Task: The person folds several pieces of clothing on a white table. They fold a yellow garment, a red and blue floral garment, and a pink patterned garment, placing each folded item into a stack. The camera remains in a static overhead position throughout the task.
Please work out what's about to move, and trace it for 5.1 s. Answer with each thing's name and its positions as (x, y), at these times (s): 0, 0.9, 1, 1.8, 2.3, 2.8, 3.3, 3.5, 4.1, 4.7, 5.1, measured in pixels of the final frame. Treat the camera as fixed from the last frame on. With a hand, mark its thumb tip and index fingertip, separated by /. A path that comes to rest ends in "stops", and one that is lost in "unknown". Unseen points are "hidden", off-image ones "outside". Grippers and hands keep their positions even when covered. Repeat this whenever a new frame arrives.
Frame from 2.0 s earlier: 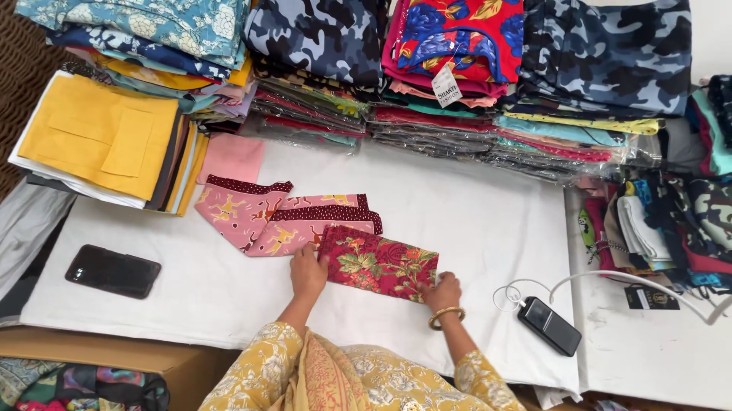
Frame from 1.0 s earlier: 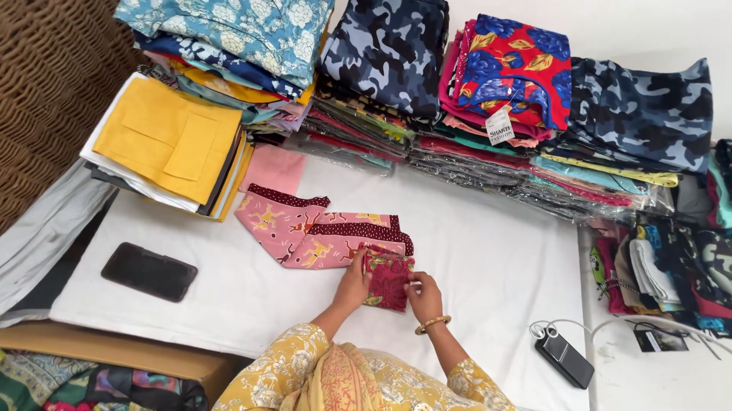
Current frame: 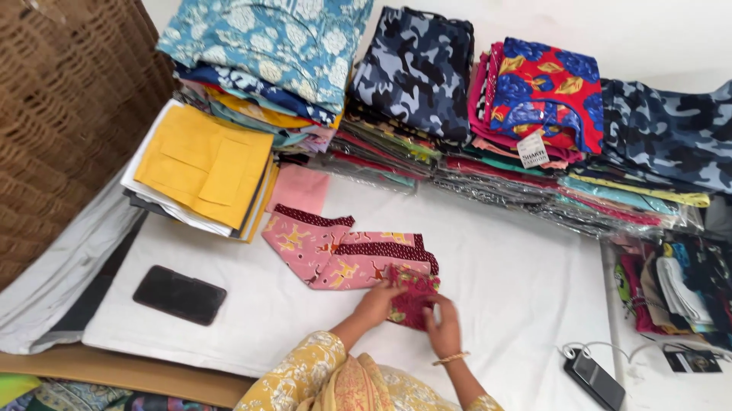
red floral cloth: (411, 297) (306, 187) (307, 185) (296, 193) stops
pink patterned cloth with maroon dotted border: (341, 253) (341, 253) (341, 253) (361, 299) (379, 320) (403, 323) (419, 292) (428, 295) (463, 280) (435, 262) (410, 291)
left hand: (389, 295)/(408, 277) (294, 199)/(298, 173) (300, 173)/(288, 160) (300, 321)/(305, 316) (337, 323)/(349, 317) (361, 319)/(367, 315) (352, 258)/(353, 250) (374, 262)/(375, 255) (371, 207)/(385, 200) (311, 270)/(314, 262) (308, 268)/(306, 258)
right hand: (425, 309)/(430, 298) (428, 329)/(443, 298) (427, 328)/(442, 297) (448, 317)/(452, 311) (433, 363)/(425, 346) (489, 321)/(487, 319) (502, 294)/(502, 287) (471, 291)/(476, 272) (523, 272)/(520, 263) (504, 330)/(502, 322) (466, 352)/(462, 345)

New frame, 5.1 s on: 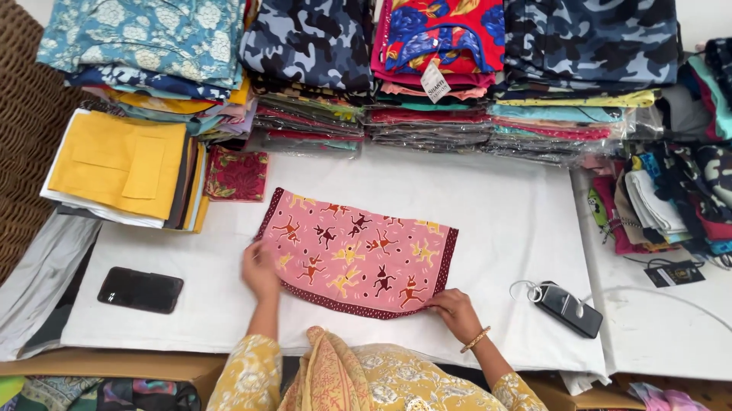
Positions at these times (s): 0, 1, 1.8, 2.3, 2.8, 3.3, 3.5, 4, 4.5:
pink patterned cloth with maroon dotted border: (355, 256) (406, 222) (387, 264) (390, 265) (385, 262) (367, 263) (369, 265) (303, 194) (257, 184)
left hand: (265, 251)/(262, 242) (352, 211)/(346, 206) (327, 319)/(333, 312) (347, 261)/(350, 251) (338, 272)/(338, 248) (344, 255)/(336, 262) (357, 268)/(342, 265) (296, 190)/(289, 183) (236, 178)/(233, 167)
right hand: (435, 309)/(429, 303) (464, 192)/(464, 186) (442, 318)/(439, 313) (438, 257)/(437, 252) (422, 270)/(434, 267) (359, 274)/(367, 271) (399, 269)/(407, 255) (398, 295)/(410, 253) (401, 299)/(411, 255)

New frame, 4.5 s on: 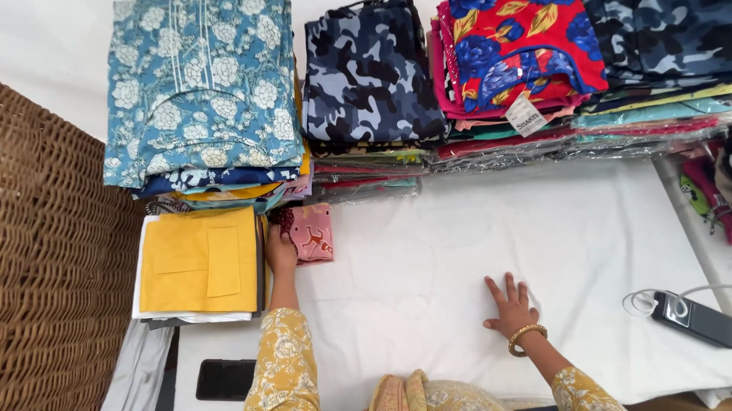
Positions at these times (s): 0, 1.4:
pink patterned cloth with maroon dotted border: (307, 233) (290, 237)
left hand: (286, 232)/(279, 221) (317, 241)/(296, 228)

